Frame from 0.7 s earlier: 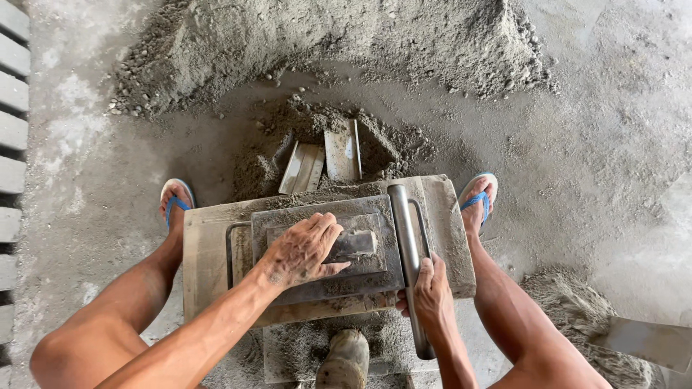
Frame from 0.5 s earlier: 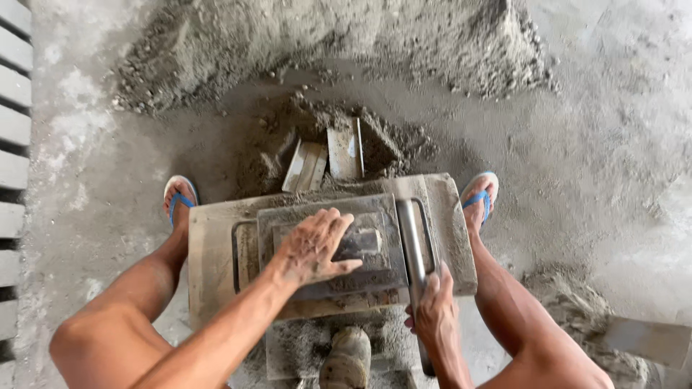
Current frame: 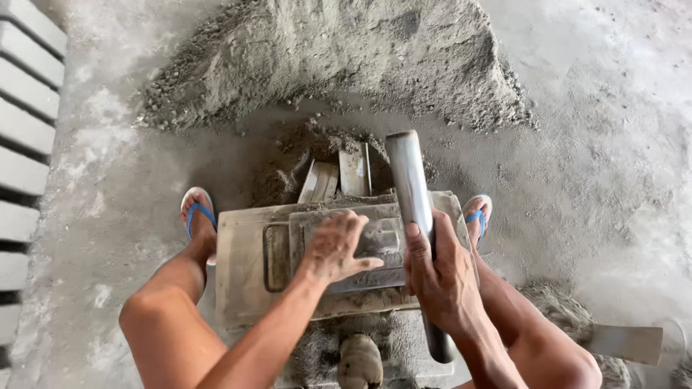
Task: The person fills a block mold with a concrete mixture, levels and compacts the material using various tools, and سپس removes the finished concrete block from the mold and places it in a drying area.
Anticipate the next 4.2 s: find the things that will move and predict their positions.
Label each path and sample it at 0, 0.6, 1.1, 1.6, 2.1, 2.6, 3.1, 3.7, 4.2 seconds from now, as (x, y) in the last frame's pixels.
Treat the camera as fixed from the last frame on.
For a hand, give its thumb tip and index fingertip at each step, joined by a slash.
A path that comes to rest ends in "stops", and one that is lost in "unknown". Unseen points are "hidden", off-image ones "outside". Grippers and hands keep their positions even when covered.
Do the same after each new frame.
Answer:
steel pipe: (419, 243) (379, 283) (369, 286) (389, 286) (390, 271) (378, 285) (388, 297) (458, 257) (453, 248)
metal block mold with handles: (348, 249) (348, 249) (348, 249) (348, 249) (348, 249) (348, 249) (348, 249) (356, 266) (354, 268)
metal mold press plate: (355, 244) (355, 244) (355, 244) (355, 244) (355, 244) (355, 244) (355, 244) (355, 244) (353, 263)
left hand: (379, 271)/(359, 231) (339, 292)/(321, 234) (339, 291)/(321, 233) (340, 290)/(324, 234) (336, 287)/(322, 236) (339, 290)/(323, 232) (346, 287)/(324, 232) (276, 231)/(274, 243) (284, 223)/(280, 237)
right hand: (410, 238)/(409, 242) (359, 264)/(358, 274) (349, 266)/(347, 288) (375, 264)/(376, 281) (371, 245)/(370, 269) (359, 270)/(360, 282) (376, 270)/(370, 292) (446, 242)/(458, 250) (424, 240)/(421, 237)

